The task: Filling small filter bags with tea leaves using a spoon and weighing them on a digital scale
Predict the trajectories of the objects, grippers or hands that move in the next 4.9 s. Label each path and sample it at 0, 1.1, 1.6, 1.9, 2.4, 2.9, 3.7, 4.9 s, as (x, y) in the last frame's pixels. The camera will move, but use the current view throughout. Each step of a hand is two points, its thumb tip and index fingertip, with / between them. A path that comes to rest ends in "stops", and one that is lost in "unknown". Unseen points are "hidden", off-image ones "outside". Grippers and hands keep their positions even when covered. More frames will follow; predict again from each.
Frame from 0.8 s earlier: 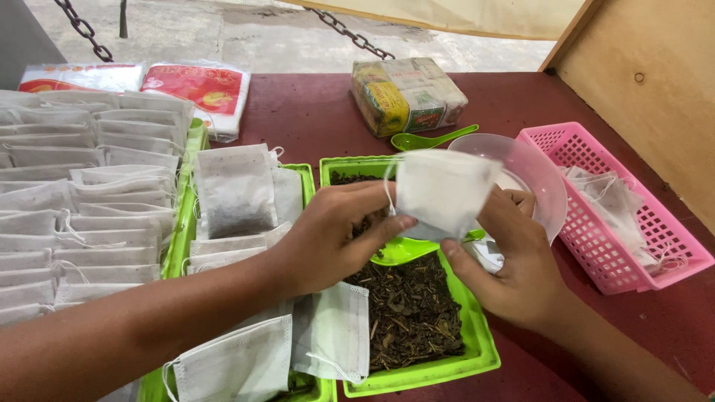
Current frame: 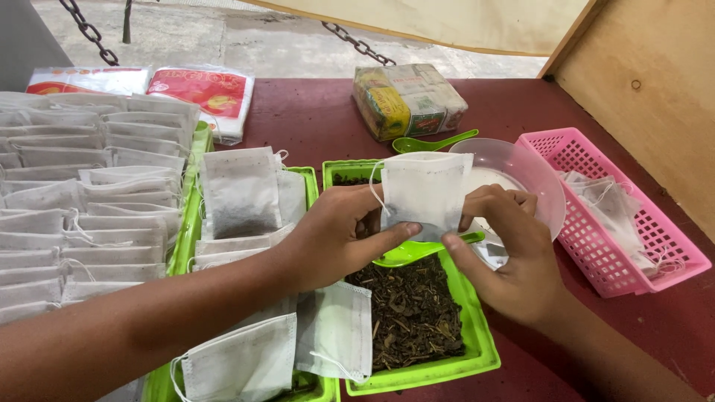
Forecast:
white filter bag filled with tea leaves: (425, 195) (427, 221) (482, 210) (522, 173) (510, 186) stops
left hand: (415, 232)/(384, 228) (418, 228)/(408, 225) (427, 199)/(465, 188) (492, 168)/(511, 156) (483, 187)/(486, 165) (489, 193)/(495, 165) (503, 181)/(507, 140) (506, 184)/(509, 151)
right hand: (448, 237)/(460, 233) (449, 228)/(460, 236) (510, 208)/(506, 184) (538, 169)/(557, 129) (525, 187)/(526, 160) (514, 189)/(523, 169) (531, 162)/(539, 159) (525, 170)/(541, 161)

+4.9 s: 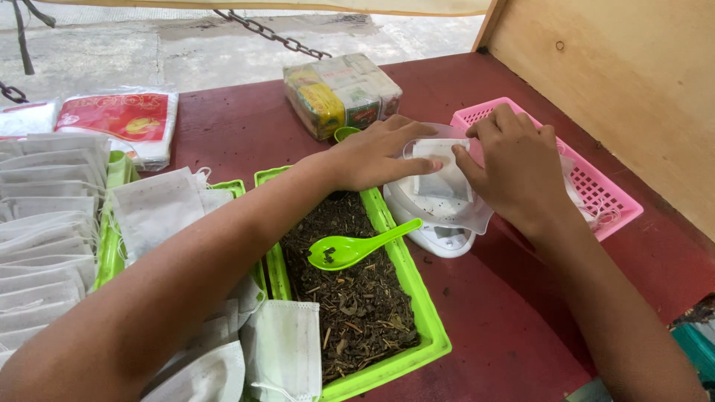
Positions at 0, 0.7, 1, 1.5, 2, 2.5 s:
left hand: (438, 168)/(440, 133) (430, 178)/(436, 135) stops
right hand: (460, 149)/(475, 137) (464, 146)/(469, 136) (465, 147)/(466, 137) (465, 150)/(463, 133) (463, 149)/(462, 134) (459, 152)/(454, 130)

